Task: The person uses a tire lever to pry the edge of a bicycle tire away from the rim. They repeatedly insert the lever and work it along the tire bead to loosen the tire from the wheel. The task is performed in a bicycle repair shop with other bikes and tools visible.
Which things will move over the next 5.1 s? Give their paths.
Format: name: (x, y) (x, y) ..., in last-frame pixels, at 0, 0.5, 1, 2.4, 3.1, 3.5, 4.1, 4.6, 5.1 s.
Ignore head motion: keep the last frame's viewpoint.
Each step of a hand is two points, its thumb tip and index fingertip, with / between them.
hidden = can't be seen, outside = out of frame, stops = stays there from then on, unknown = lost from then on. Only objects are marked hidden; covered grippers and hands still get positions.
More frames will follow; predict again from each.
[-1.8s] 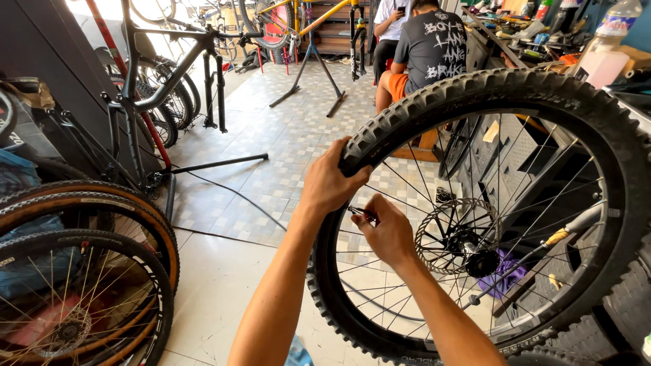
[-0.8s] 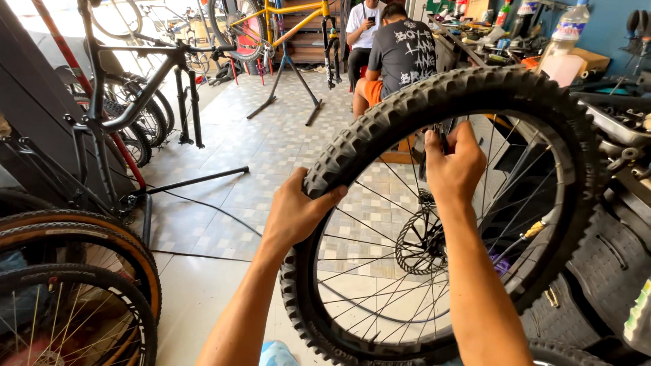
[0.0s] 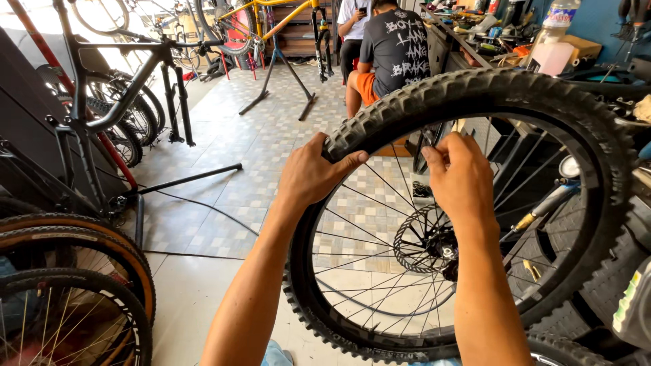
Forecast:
black bicycle wheel with knobby tire: (454, 222) (440, 226) stops
small black loop-handled spoke wrench: (425, 154) (373, 179) (361, 177) (355, 179) (354, 179) stops
left hand: (367, 159)/(327, 158) (352, 162)/(312, 168) (351, 161)/(311, 169) (342, 164)/(306, 172) stops
right hand: (423, 150)/(439, 154) (363, 183)/(374, 181) (355, 182)/(365, 181) (351, 184)/(364, 171) (350, 185)/(372, 168) (351, 188)/(354, 183) (338, 192)/(354, 180) (348, 186)/(364, 171) (341, 197)/(348, 194)

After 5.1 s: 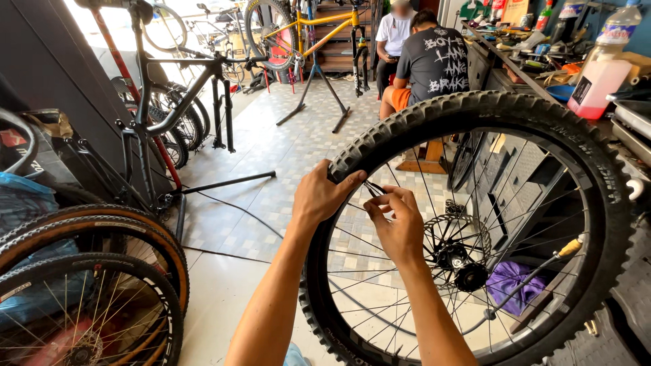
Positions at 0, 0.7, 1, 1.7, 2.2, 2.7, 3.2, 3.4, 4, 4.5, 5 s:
right hand: (366, 206)/(373, 203) (376, 195)/(390, 182) (364, 199)/(379, 191) (363, 199)/(387, 180) (371, 197)/(387, 190) (365, 202)/(372, 198) (363, 195)/(374, 201) (360, 194)/(368, 204) (364, 193)/(376, 190) (364, 195)/(375, 184) (361, 190)/(374, 199)

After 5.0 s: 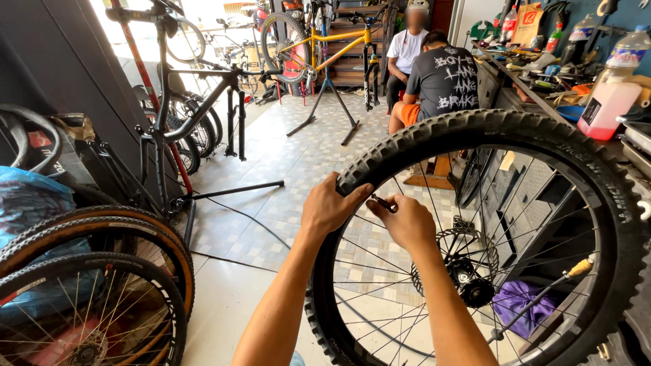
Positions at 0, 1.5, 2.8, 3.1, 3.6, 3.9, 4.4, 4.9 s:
right hand: (371, 201)/(383, 211) (373, 209)/(389, 205) (381, 206)/(384, 207) (374, 209)/(385, 211) (377, 206)/(385, 205) (369, 210)/(388, 208) (376, 203)/(386, 208) (381, 206)/(395, 199)

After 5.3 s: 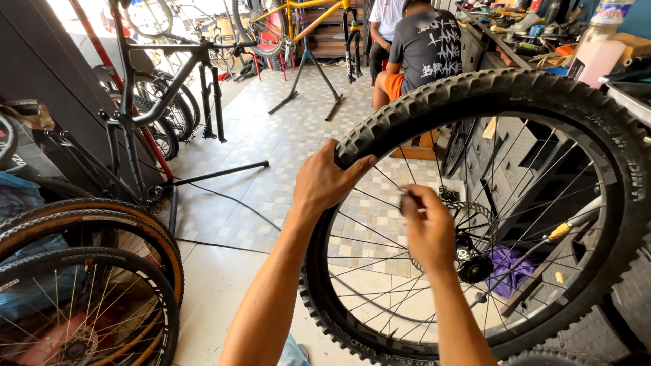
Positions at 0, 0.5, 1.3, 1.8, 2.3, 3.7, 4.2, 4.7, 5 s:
small black loop-handled spoke wrench: (409, 201) (452, 198) hidden hidden hidden (353, 220) (347, 216) (352, 218) (355, 221)
right hand: (404, 197)/(402, 188) (440, 194)/(457, 187) (411, 205)/(441, 190) (395, 209)/(421, 191) (393, 211)/(420, 181) (350, 212)/(345, 210) (346, 224)/(345, 210) (343, 230)/(352, 209) (337, 233)/(347, 214)

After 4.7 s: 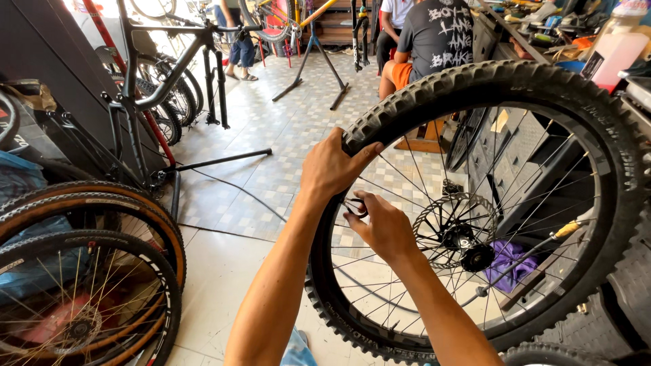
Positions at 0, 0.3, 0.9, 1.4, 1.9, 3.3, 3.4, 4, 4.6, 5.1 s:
small black loop-handled spoke wrench: (357, 206) (360, 210) (358, 210) (354, 210) (353, 208) (346, 212) stops
left hand: (383, 147)/(343, 154) (380, 150)/(341, 154) (384, 148)/(345, 154) (377, 149)/(338, 154) (378, 149)/(340, 153) (365, 154)/(333, 159) stops
right hand: (347, 218)/(357, 198) (341, 220)/(352, 202) (348, 213)/(365, 203) (348, 216)/(355, 209) (347, 211)/(359, 198) (349, 217)/(352, 219) (350, 218)/(352, 219) (342, 222)/(353, 222) (338, 218)/(346, 218) (346, 221)/(351, 222)

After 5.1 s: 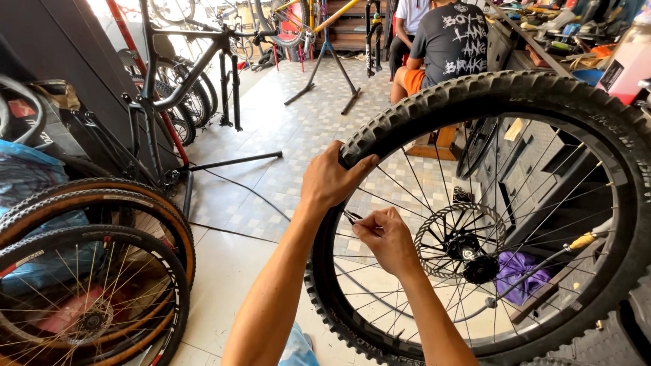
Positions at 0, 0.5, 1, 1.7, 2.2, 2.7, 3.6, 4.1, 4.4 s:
right hand: (354, 227)/(359, 227) (347, 222)/(361, 230) (348, 224)/(361, 218) (349, 223)/(361, 221) (351, 217)/(358, 217) (349, 222)/(358, 217) (364, 205)/(361, 229) (353, 215)/(361, 219) (348, 216)/(358, 206)

